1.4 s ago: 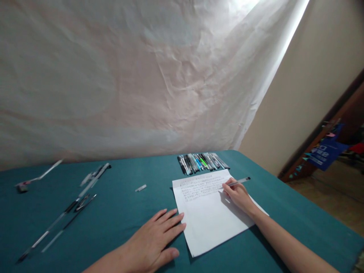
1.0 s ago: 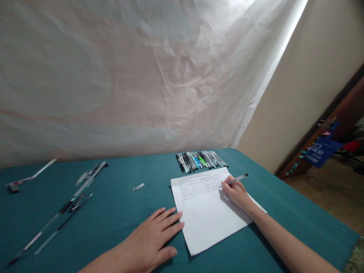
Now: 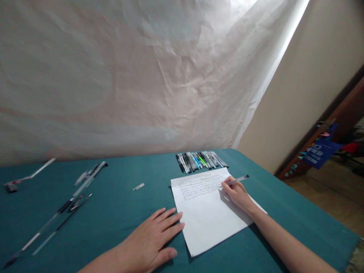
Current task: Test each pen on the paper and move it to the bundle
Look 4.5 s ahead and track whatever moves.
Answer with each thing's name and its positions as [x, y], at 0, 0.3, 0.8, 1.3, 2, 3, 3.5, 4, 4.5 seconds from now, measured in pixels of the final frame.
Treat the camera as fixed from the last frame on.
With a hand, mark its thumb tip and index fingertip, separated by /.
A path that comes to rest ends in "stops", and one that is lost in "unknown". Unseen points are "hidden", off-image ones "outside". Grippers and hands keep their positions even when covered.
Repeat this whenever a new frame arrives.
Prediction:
clear pen with black end: [236, 180] [235, 181] [235, 180] [236, 181] [235, 181] [236, 180] [239, 180] [182, 181] [165, 200]
right hand: [224, 183]/[226, 188] [223, 184]/[226, 188] [224, 184]/[226, 188] [224, 184]/[226, 189] [224, 185]/[227, 189] [224, 185]/[227, 189] [225, 181]/[227, 186] [176, 179]/[170, 180] [164, 205]/[155, 196]

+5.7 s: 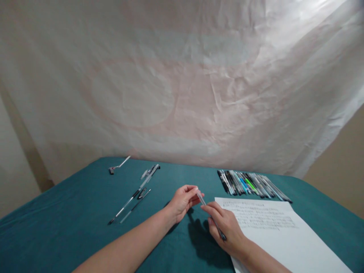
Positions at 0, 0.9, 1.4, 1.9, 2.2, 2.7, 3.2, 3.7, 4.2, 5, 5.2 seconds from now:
clear pen with black end: [213, 217] [211, 220] [201, 209] [197, 202] [207, 182] [217, 179] stops
clear pen cap: [199, 194] [201, 197] [194, 192] [189, 186] [202, 172] [215, 173] stops
clear pen barrel with black grip: [125, 206] [125, 206] [125, 206] [125, 206] [125, 206] [125, 206] [125, 206] [126, 208] [146, 210] [165, 208] [175, 204]
thin pen ink refill: [135, 206] [135, 206] [135, 206] [135, 206] [135, 206] [135, 206] [135, 206] [135, 206] [149, 210] [167, 206] [177, 203]
dark pen cap with clip: [142, 193] [142, 193] [142, 193] [142, 193] [142, 193] [142, 193] [142, 193] [142, 193] [159, 193] [161, 190] [161, 190]
left hand: [198, 189]/[196, 189] [200, 190]/[198, 191] [197, 192]/[192, 189] [193, 186]/[187, 181] [187, 184]/[186, 183] [189, 185]/[191, 188] [190, 196]/[188, 193] [142, 200]/[140, 190] [155, 208]/[157, 198] [172, 206]/[175, 203] [180, 201]/[184, 197]
right hand: [212, 222]/[201, 210] [211, 225]/[201, 219] [207, 224]/[198, 211] [205, 209]/[203, 212] [213, 189]/[213, 191] [223, 183]/[222, 184] [202, 200]/[204, 203] [200, 207]/[201, 209] [200, 206]/[201, 209] [199, 206]/[198, 205] [196, 202]/[195, 199]

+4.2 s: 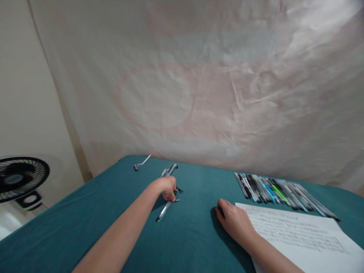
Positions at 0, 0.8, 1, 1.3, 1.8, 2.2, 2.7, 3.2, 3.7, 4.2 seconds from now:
clear pen barrel with black grip: [167, 205] [184, 205] [194, 202] [208, 210] [208, 208] [209, 208] [207, 204] [199, 192] [199, 186] [208, 199]
thin pen ink refill: [169, 205] [186, 204] [196, 202] [210, 209] [239, 185] [239, 185] [219, 195] [204, 188] [205, 185] [213, 198]
small pen tip cone: hidden hidden hidden hidden hidden hidden hidden hidden [212, 202] [235, 198]
left hand: [175, 204]/[176, 195] [192, 204]/[194, 201] [200, 200]/[203, 197] [215, 206]/[216, 201] [220, 207]/[220, 201] [220, 209]/[221, 201] [218, 205]/[219, 198] [209, 191]/[211, 186] [208, 189]/[212, 186] [214, 200]/[221, 197]
right hand: [220, 208]/[221, 211] [219, 208]/[218, 207] [217, 203]/[214, 200] [221, 197]/[219, 201] [260, 174]/[257, 177] [259, 175]/[256, 177] [232, 190]/[232, 192] [199, 208]/[197, 204] [214, 203]/[213, 203] [235, 200]/[234, 197]

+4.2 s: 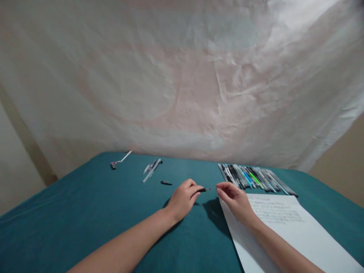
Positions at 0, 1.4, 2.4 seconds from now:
small pen tip cone: [218, 189] [212, 196] [212, 195]
right hand: [218, 191]/[217, 188] [212, 198]/[212, 195] [213, 198]/[213, 200]

